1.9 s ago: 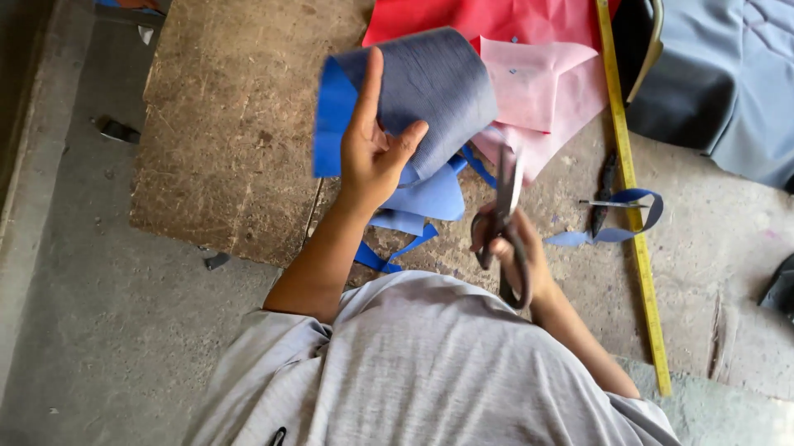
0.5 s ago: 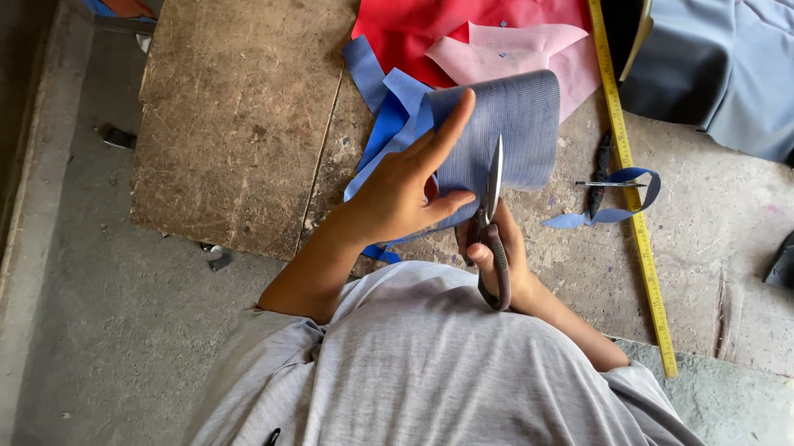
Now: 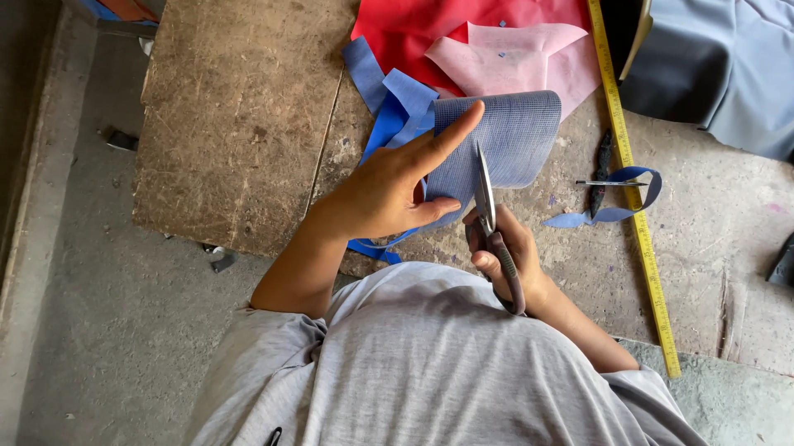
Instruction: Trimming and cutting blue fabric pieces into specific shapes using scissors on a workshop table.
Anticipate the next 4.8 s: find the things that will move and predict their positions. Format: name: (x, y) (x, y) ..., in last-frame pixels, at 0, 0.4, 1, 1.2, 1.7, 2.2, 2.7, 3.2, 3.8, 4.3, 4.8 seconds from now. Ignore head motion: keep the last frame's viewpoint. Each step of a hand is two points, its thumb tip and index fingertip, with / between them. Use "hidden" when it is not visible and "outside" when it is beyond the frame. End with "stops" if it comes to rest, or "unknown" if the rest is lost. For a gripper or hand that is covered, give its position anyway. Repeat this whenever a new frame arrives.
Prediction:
large metal scissors with dark handles: (490, 230) (494, 232) (502, 245) (502, 246) (511, 229) stops
blue fabric piece with woven gray backing: (488, 146) (478, 113) (488, 113) (493, 115) (488, 136) (494, 103) (500, 107) (507, 109) (510, 121) (490, 106) (508, 102)
left hand: (453, 208)/(474, 113) (463, 156)/(462, 76) (488, 159)/(460, 94) (479, 145)/(466, 86) (461, 179)/(495, 104) (463, 171)/(471, 70) (469, 178)/(473, 77) (478, 162)/(477, 84) (482, 167)/(493, 102) (475, 179)/(485, 80) (485, 138)/(482, 65)
right hand: (477, 257)/(468, 225) (482, 259)/(470, 225) (488, 242)/(468, 212) (480, 247)/(471, 245) (497, 268)/(485, 221) (498, 270)/(477, 222) (497, 258)/(474, 219) (500, 256)/(485, 220) (498, 258)/(493, 231) (494, 254)/(476, 222) (499, 248)/(483, 219)

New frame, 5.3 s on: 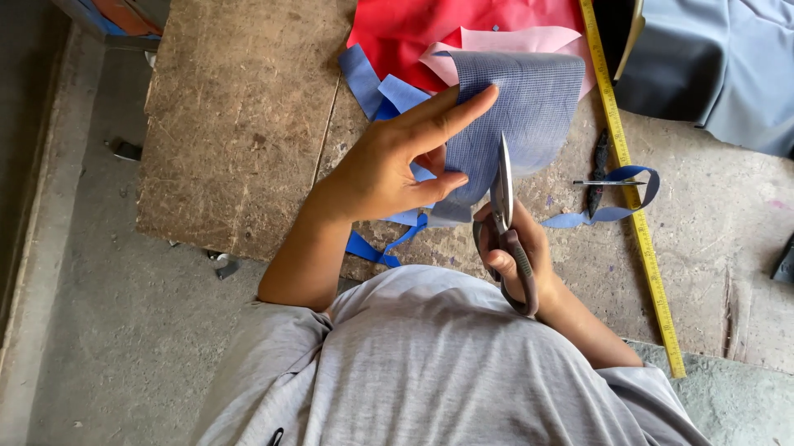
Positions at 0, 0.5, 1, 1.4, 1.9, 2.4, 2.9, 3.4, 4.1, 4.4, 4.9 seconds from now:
large metal scissors with dark handles: (505, 228) (509, 228) (512, 236) (509, 222) (506, 231) (500, 224) (500, 217) (513, 204) (564, 186) (516, 157) (463, 233)
blue fabric piece with woven gray backing: (506, 118) (510, 87) (507, 100) (496, 103) (493, 110) (496, 118) (487, 126) (496, 160) (485, 205) (485, 209) (407, 100)
left hand: (459, 180)/(486, 103) (482, 162)/(499, 100) (511, 166)/(497, 105) (461, 163)/(484, 101) (465, 165)/(479, 107) (482, 159)/(463, 89) (464, 169)/(464, 83) (472, 202)/(489, 110) (446, 205)/(469, 184) (488, 219)/(511, 188) (403, 117)/(379, 67)
right hand: (491, 257)/(477, 220) (496, 264)/(480, 218) (502, 244)/(483, 211) (497, 259)/(485, 213) (491, 267)/(481, 227) (494, 247)/(470, 194) (487, 248)/(477, 216) (496, 232)/(490, 195) (526, 203)/(537, 162) (492, 170)/(518, 136) (441, 254)/(440, 224)

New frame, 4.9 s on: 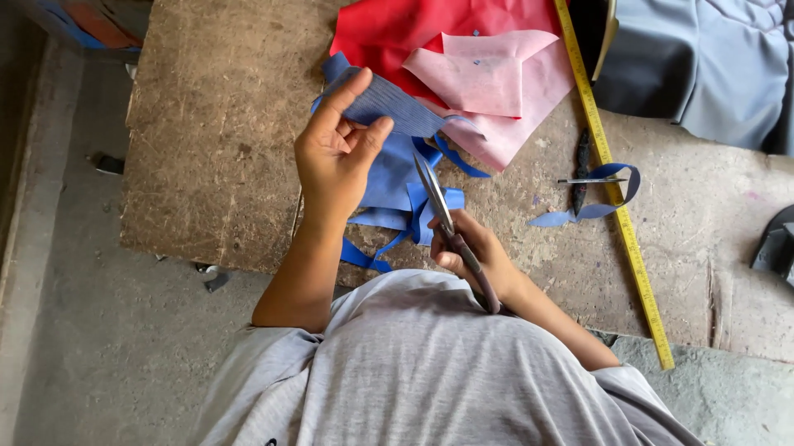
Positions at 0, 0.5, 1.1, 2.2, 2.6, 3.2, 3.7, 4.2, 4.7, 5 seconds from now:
large metal scissors with dark handles: (452, 235) (460, 227) (468, 233) (470, 236) (477, 223) (483, 225) (490, 230) (477, 223) (475, 236) (474, 240)
blue fabric piece with woven gray backing: (391, 108) (419, 140) (440, 144) (444, 148) (470, 143) (442, 147) (452, 152) (458, 138) (445, 161) (434, 136)
left hand: (388, 124)/(362, 76) (430, 164)/(417, 114) (448, 185)/(427, 101) (429, 161)/(439, 120) (463, 164)/(447, 116) (447, 163)/(441, 116) (445, 184)/(457, 132) (459, 181)/(449, 117) (434, 188)/(447, 125) (436, 184)/(431, 104)
right hand: (431, 257)/(429, 227) (442, 252)/(442, 218) (452, 252)/(444, 226) (458, 262)/(449, 235) (464, 246)/(449, 211) (468, 255)/(457, 217) (469, 261)/(465, 224) (469, 253)/(443, 214) (464, 260)/(454, 235) (458, 269)/(453, 237)

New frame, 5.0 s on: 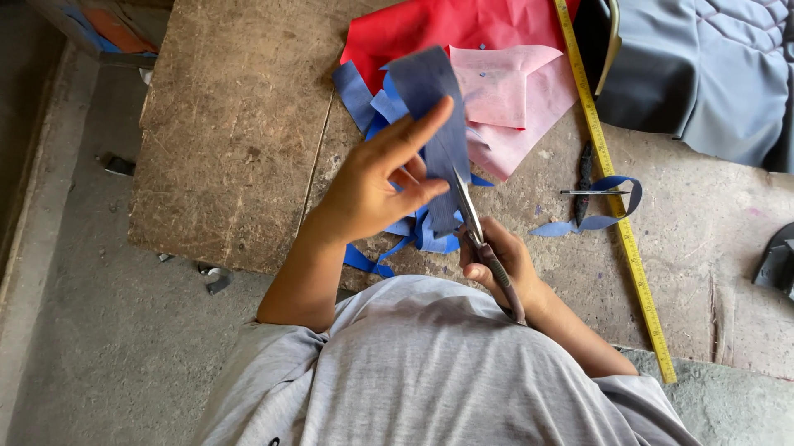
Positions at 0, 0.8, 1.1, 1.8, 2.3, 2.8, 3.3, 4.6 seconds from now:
large metal scissors with dark handles: (479, 243) (483, 240) (478, 239) (486, 233) (486, 235) (488, 246) (488, 225) (490, 241)
blue fabric piece with woven gray backing: (443, 139) (457, 139) (450, 131) (469, 136) (470, 124) (467, 133) (473, 119) (483, 147)
left hand: (444, 186)/(442, 107) (453, 185)/(458, 113) (439, 157)/(437, 115) (470, 193)/(454, 102) (457, 188)/(460, 106) (445, 167)/(462, 112) (476, 168)/(452, 121) (458, 168)/(472, 125)
right hand: (462, 271)/(457, 240) (466, 265)/(460, 241) (463, 266)/(455, 236) (472, 255)/(462, 230) (471, 261)/(462, 232) (471, 271)/(468, 242) (479, 251)/(459, 216) (474, 272)/(465, 235)

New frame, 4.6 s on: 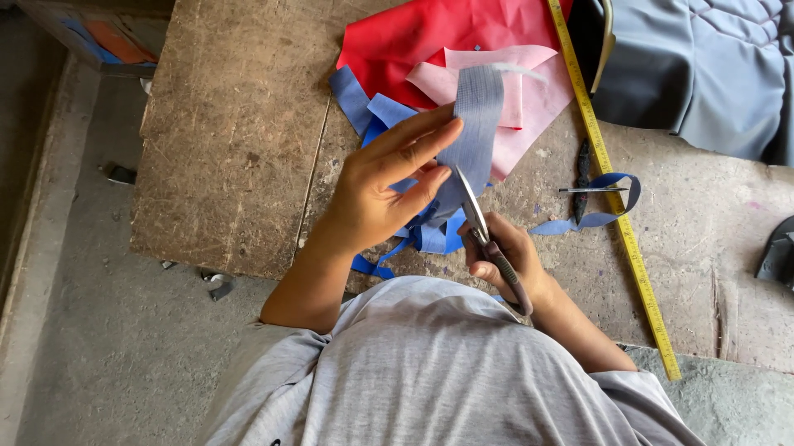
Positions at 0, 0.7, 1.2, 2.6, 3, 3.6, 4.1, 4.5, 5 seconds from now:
large metal scissors with dark handles: (485, 240) (486, 233) (499, 224) (577, 203) (577, 195) (563, 192) (554, 205) (544, 215) (516, 212)
blue fabric piece with woven gray backing: (471, 146) (476, 147) (488, 157) (496, 207) (496, 210) (489, 203) (489, 201) (484, 211) (438, 147)
left hand: (448, 168)/(459, 125) (461, 179)/(461, 129) (462, 191)/(482, 146) (493, 214)/(494, 181) (493, 221)/(494, 199) (495, 210)/(495, 196) (478, 196)/(502, 200) (480, 198)/(500, 201) (460, 180)/(451, 153)
right hand: (469, 271)/(460, 235) (472, 253)/(456, 247) (482, 247)/(472, 219) (497, 226)/(561, 169) (501, 215)/(554, 169) (503, 205)/(543, 170) (498, 210)/(537, 180) (487, 216)/(521, 190) (498, 235)/(494, 189)

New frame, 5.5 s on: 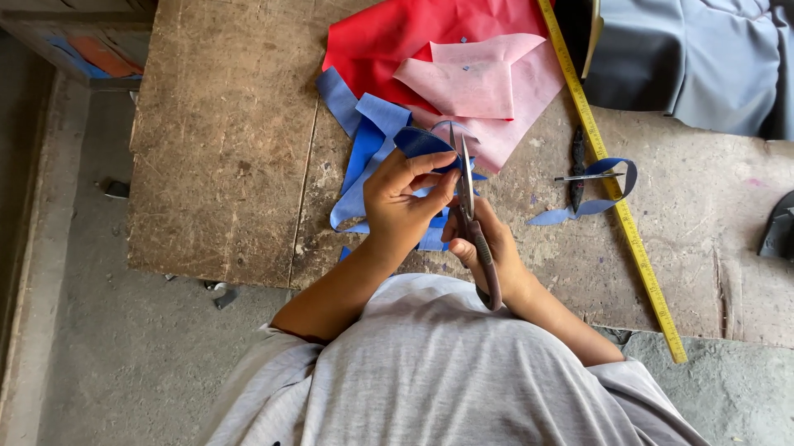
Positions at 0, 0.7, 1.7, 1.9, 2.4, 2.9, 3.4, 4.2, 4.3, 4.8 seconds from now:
large metal scissors with dark handles: (469, 218) (481, 212) (596, 189) (562, 182) (567, 189) (547, 197) (523, 191) (487, 215) (491, 215) (549, 180)
blue fabric piece with woven gray backing: (428, 146) (450, 159) (429, 139) (481, 172) (487, 180) (485, 200) (453, 159) (458, 158) (471, 168) (494, 185)
left hand: (460, 175)/(451, 152) (455, 163)/(434, 123) (444, 166)/(416, 116) (482, 211)/(485, 149) (488, 204)/(489, 177) (484, 203)/(484, 197) (460, 179)/(451, 158) (467, 165)/(437, 118) (478, 180)/(472, 167) (501, 197)/(496, 179)
right hand: (451, 241)/(449, 202) (464, 233)/(457, 205) (529, 193)/(583, 162) (498, 192)/(546, 154) (500, 204)/(549, 164) (492, 200)/(527, 167) (503, 202)/(502, 171) (475, 235)/(463, 209) (481, 235)/(466, 208) (505, 188)/(526, 163)

